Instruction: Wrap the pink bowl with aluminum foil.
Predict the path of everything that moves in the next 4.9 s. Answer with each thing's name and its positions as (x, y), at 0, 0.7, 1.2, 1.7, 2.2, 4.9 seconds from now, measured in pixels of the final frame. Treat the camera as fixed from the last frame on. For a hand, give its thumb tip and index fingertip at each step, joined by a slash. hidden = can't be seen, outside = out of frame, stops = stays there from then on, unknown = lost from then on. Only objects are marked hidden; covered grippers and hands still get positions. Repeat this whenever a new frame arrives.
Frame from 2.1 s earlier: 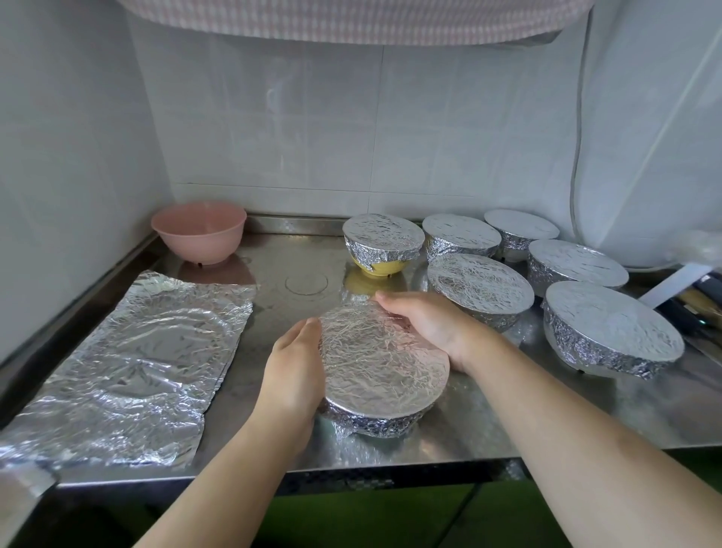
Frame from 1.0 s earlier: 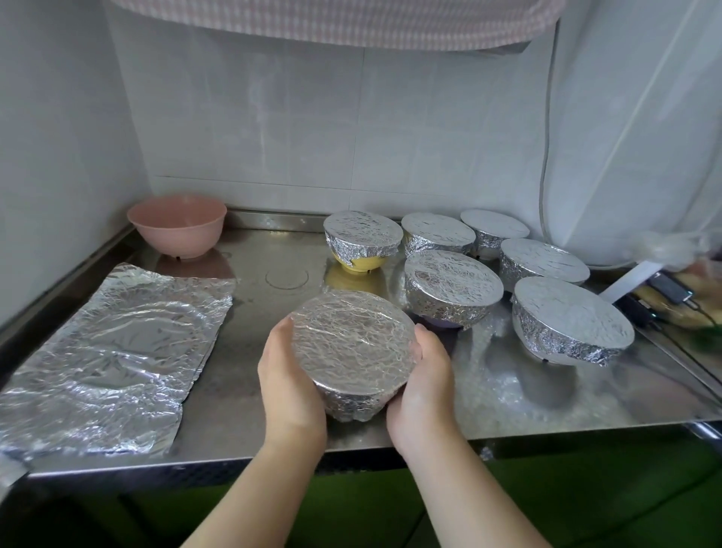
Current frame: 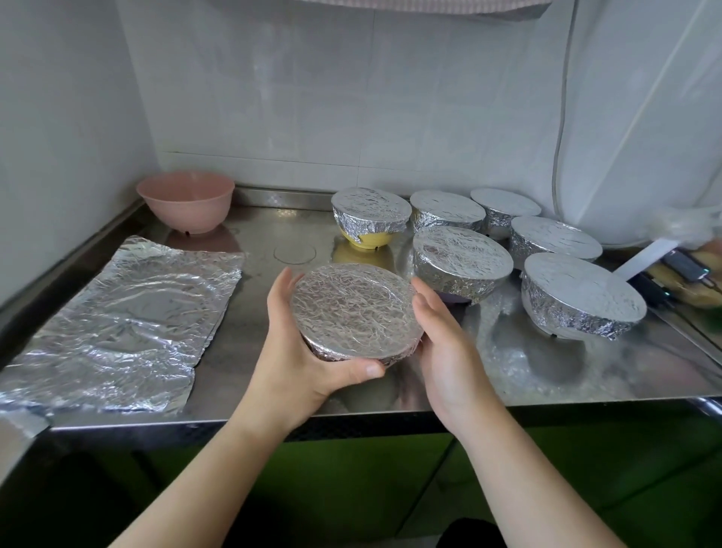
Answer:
left hand: (386, 375)/(304, 274) (384, 385)/(315, 294) (375, 391)/(315, 297) (304, 303)/(311, 278) (290, 292)/(311, 282) (277, 275)/(302, 268)
right hand: (408, 296)/(406, 274) (405, 307)/(404, 280) (426, 292)/(418, 280) (423, 277)/(398, 266) (427, 288)/(398, 274) (411, 295)/(403, 281)

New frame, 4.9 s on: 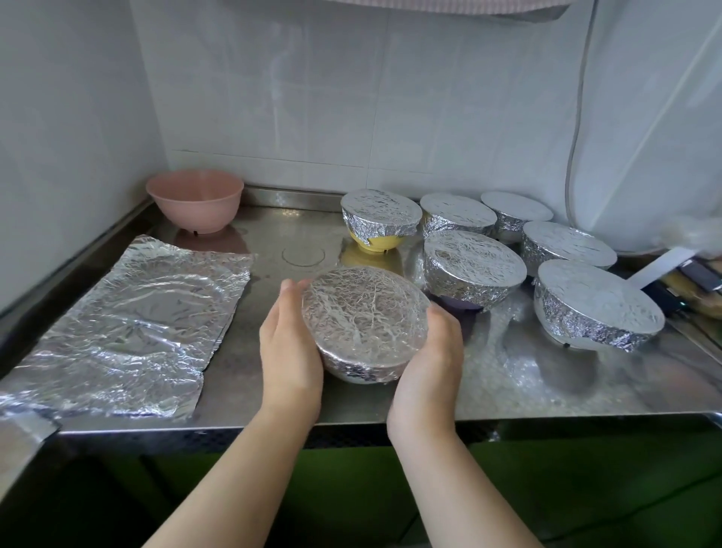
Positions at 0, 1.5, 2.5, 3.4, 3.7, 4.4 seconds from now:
foil-covered green bowl: (364, 323) (365, 323) (377, 322) (348, 283) (302, 225) (289, 209)
left hand: (289, 279)/(313, 272) (304, 299)/(307, 269) (397, 395)/(343, 294) (302, 272)/(308, 248) (266, 225)/(261, 234) (258, 207)/(265, 197)
right hand: (424, 301)/(416, 287) (408, 282)/(388, 268) (432, 291)/(410, 285) (411, 279)/(399, 280) (339, 215)/(343, 227) (299, 206)/(308, 195)

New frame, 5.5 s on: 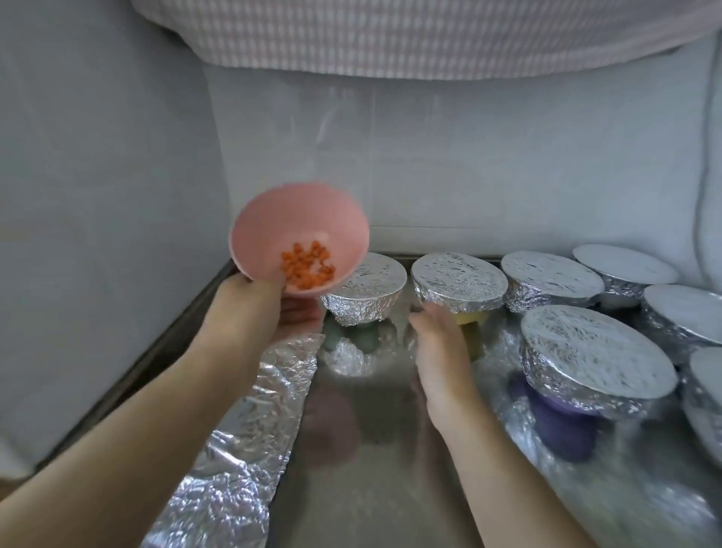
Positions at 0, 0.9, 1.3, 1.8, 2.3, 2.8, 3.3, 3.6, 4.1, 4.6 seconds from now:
pink bowl: (299, 241) (460, 438) (460, 438) (460, 438) (460, 438) (460, 438) hidden hidden hidden hidden
aluminum foil sheet: (248, 429) (248, 429) (248, 429) (226, 437) (220, 429) (243, 396) (386, 415) (452, 420) (446, 447) (457, 447)
left hand: (279, 282)/(299, 286) (321, 483)/(333, 466) (180, 473)/(169, 425) (149, 448)/(138, 474) (132, 440)/(107, 473) (160, 414)/(161, 425) (310, 426)/(320, 443) (372, 399)/(360, 441) (354, 420)/(346, 442) (452, 427)/(406, 359)
right hand: (409, 308)/(401, 317) (563, 474)/(587, 396) (251, 497)/(258, 420) (250, 514)/(245, 449) (259, 507)/(282, 419) (302, 390)/(320, 369) (483, 408)/(485, 436) (564, 413)/(591, 470) (551, 435)/(577, 486) (553, 438)/(584, 485)

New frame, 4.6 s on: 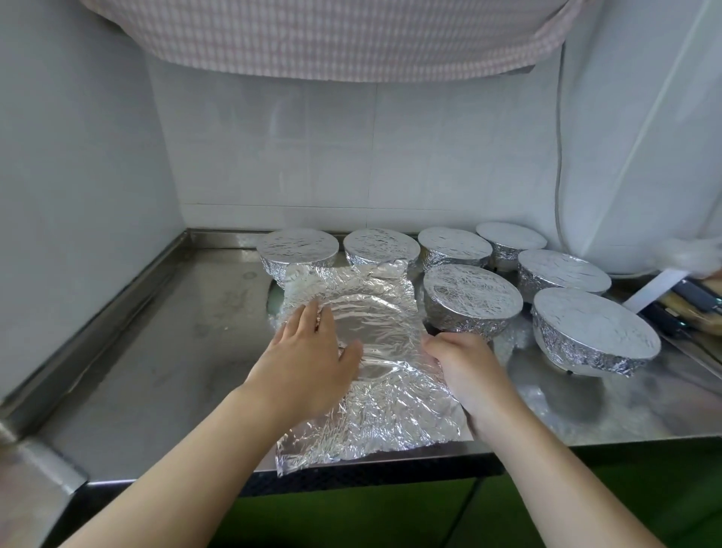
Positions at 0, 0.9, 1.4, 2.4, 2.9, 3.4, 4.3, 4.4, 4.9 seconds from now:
aluminum foil sheet: (367, 362) (372, 363) (363, 365) (363, 372) (377, 376) (384, 374) (361, 369) (362, 369) (374, 364)
left hand: (356, 337)/(327, 299) (367, 336)/(329, 293) (364, 334)/(329, 290) (363, 315)/(357, 302) (363, 329)/(352, 315) (366, 328)/(335, 298) (354, 309)/(348, 299) (336, 337)/(334, 331) (365, 333)/(331, 304)
right hand: (425, 341)/(439, 364) (428, 336)/(441, 364) (364, 317)/(374, 287) (367, 325)/(357, 317) (364, 320)/(361, 293) (376, 319)/(379, 286) (374, 315)/(379, 300) (369, 312)/(383, 296) (375, 325)/(396, 294)

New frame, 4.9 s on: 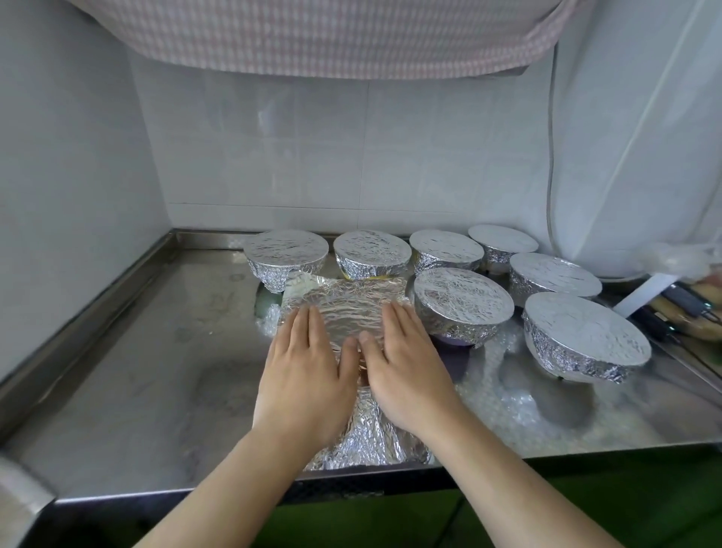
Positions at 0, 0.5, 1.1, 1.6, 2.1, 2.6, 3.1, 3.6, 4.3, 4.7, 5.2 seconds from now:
aluminum foil sheet: (361, 373) (352, 376) (353, 376) (349, 363) (366, 388) (359, 384) (357, 378) (358, 372) (350, 369) (354, 368) (358, 371)
left hand: (352, 341)/(318, 309) (353, 310)/(341, 301) (315, 353)/(315, 355) (362, 361)/(311, 302) (352, 341)/(308, 326) (349, 342)/(305, 303) (340, 338)/(293, 311) (336, 336)/(299, 315) (326, 340)/(314, 343) (340, 318)/(328, 311) (338, 344)/(307, 332)
right hand: (363, 331)/(386, 299) (368, 311)/(375, 288) (357, 301)/(357, 288) (365, 323)/(381, 298) (371, 321)/(391, 310) (354, 316)/(356, 305) (340, 307)/(340, 284) (348, 312)/(354, 325) (347, 312)/(353, 321) (368, 331)/(371, 310) (360, 323)/(363, 314)

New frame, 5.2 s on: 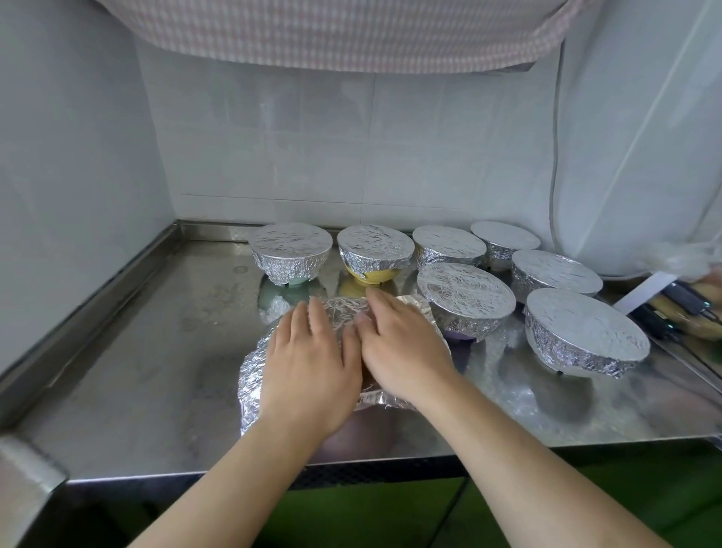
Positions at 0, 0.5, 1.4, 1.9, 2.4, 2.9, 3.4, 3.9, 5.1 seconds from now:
pink bowl: hidden hidden (352, 409) (354, 405) (345, 394) (345, 394) (340, 391) (321, 386) hidden
aluminum foil sheet: (361, 362) (355, 362) (349, 341) (344, 342) (344, 339) (342, 341) (340, 339) (348, 349) (324, 364)
left hand: (342, 334)/(312, 322) (334, 326)/(324, 333) (352, 343)/(328, 311) (360, 385)/(366, 332) (332, 387)/(348, 365) (328, 379)/(331, 370) (305, 371)/(313, 364) (309, 362)/(306, 368) (336, 407)/(337, 393)
right hand: (364, 315)/(366, 306) (360, 312)/(354, 298) (369, 317)/(378, 299) (367, 379)/(366, 312) (367, 383)/(364, 372) (367, 381)/(367, 378) (374, 381)/(368, 375) (405, 314)/(399, 314) (350, 403)/(350, 399)

